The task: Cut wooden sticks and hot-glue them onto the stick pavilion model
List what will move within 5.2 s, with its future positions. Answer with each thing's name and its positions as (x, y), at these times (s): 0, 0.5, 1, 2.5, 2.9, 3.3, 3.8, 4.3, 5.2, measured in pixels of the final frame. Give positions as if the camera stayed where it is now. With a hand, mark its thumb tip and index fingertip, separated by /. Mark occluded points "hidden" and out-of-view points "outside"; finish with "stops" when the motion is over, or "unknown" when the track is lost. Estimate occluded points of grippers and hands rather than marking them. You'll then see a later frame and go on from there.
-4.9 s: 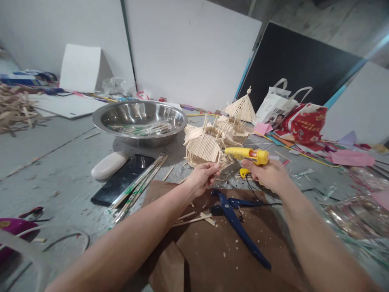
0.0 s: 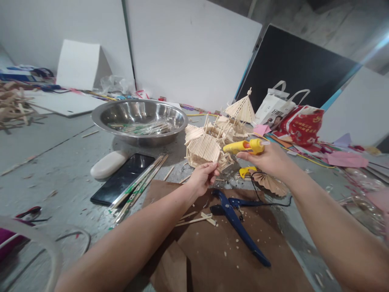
yellow hot glue gun: (246, 148) (246, 147) (247, 147) hidden (293, 163) (290, 166) (288, 178) (287, 188) (290, 190)
left hand: (218, 163)/(217, 167) (218, 163)/(218, 168) (219, 165)/(218, 167) (170, 168)/(170, 168) (168, 174)/(166, 171) (167, 173)/(167, 173) (168, 170)/(167, 174) (170, 174)/(169, 174) (188, 165)/(182, 166)

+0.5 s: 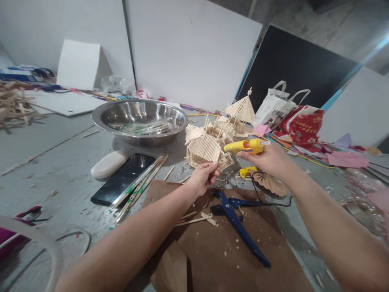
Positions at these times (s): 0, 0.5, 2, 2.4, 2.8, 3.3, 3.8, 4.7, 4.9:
yellow hot glue gun: (246, 147) (247, 147) hidden (293, 163) (290, 167) (288, 179) (287, 188) stops
left hand: (218, 163)/(218, 168) (219, 165)/(218, 167) (170, 168)/(170, 168) (168, 174)/(166, 170) (167, 173)/(167, 173) (168, 170)/(167, 174) (170, 174)/(169, 174) (188, 165)/(182, 166) (191, 165)/(184, 165)

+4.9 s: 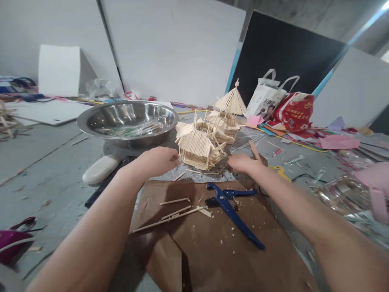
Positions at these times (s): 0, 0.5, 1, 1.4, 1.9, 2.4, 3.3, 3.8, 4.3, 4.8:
long wooden stick: hidden (238, 149) (241, 162) (209, 178) (205, 185) (205, 183) stops
left hand: (182, 163)/(176, 163) (192, 163)/(190, 162) (232, 179)/(234, 176) (214, 174)/(215, 176) (214, 169)/(213, 172) (212, 163)/(213, 168) (210, 157)/(213, 164) stops
right hand: (235, 168)/(232, 169) (241, 149)/(241, 148) (255, 149)/(256, 150) (214, 161)/(212, 166) (208, 158)/(207, 164) (210, 157)/(209, 163) (212, 156)/(212, 162) (233, 192)/(231, 179) (248, 235)/(238, 191) (253, 219)/(240, 201)

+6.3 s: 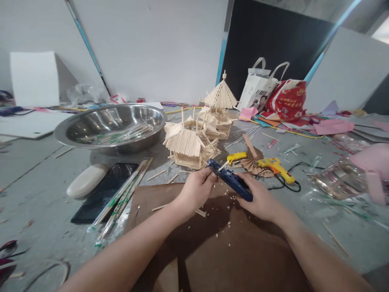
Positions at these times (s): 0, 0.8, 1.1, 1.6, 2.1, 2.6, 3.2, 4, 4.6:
blue cutting pliers: (232, 181) (231, 184) (231, 184) (236, 200) (234, 202) (234, 202) (232, 195) (232, 210) (232, 210)
long wooden stick: (214, 174) (214, 173) (215, 174) (211, 184) (211, 186) (211, 186) (185, 182) (180, 183) hidden
left hand: (217, 175)/(217, 186) (218, 176)/(217, 187) (215, 178)/(216, 183) (205, 194)/(209, 195) (201, 197)/(206, 193) (201, 197)/(206, 193) (190, 184)/(193, 184) (198, 176)/(197, 181) (208, 174)/(213, 178)
right hand: (240, 197)/(233, 174) (238, 199)/(231, 184) (239, 199)/(232, 188) (234, 213)/(237, 214) (228, 196)/(239, 214) (235, 209)/(241, 217) (239, 210)/(239, 199) (218, 168)/(216, 171) (218, 168)/(220, 168)

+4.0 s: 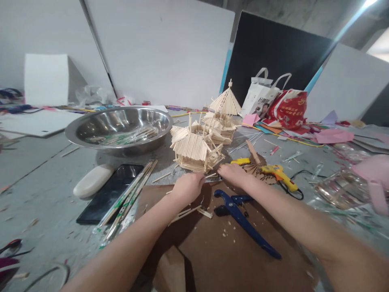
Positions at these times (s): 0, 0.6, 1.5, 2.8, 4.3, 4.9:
yellow hot glue gun: (279, 175) (279, 175) (279, 175) (264, 154) (236, 162) (233, 162)
long wooden stick: (185, 187) hidden hidden hidden (199, 196) (199, 196)
short cut wooden stick piece: (211, 175) (220, 173) (216, 170) (209, 170) stops
left hand: (204, 180)/(202, 185) (215, 177)/(218, 182) (219, 174)/(219, 179) (213, 176)/(211, 186) stops
right hand: (222, 173)/(220, 176) (225, 172)/(226, 172) (218, 180)/(212, 174) (259, 168)/(256, 166) (228, 172)/(228, 168) (227, 171)/(230, 170)

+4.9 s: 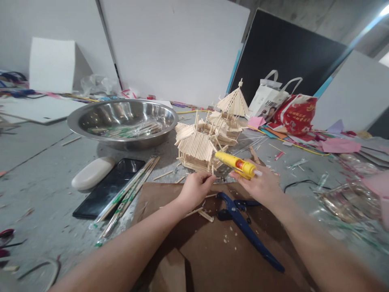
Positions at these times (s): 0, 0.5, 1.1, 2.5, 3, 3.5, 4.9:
short cut wooden stick piece: (213, 170) (212, 166) (213, 159) (213, 157) stops
left hand: (215, 178)/(211, 189) (216, 172)/(212, 183) (215, 162)/(211, 167) (209, 163)/(214, 163) (211, 165)/(215, 162) (209, 165)/(214, 162) (205, 181)/(204, 181)

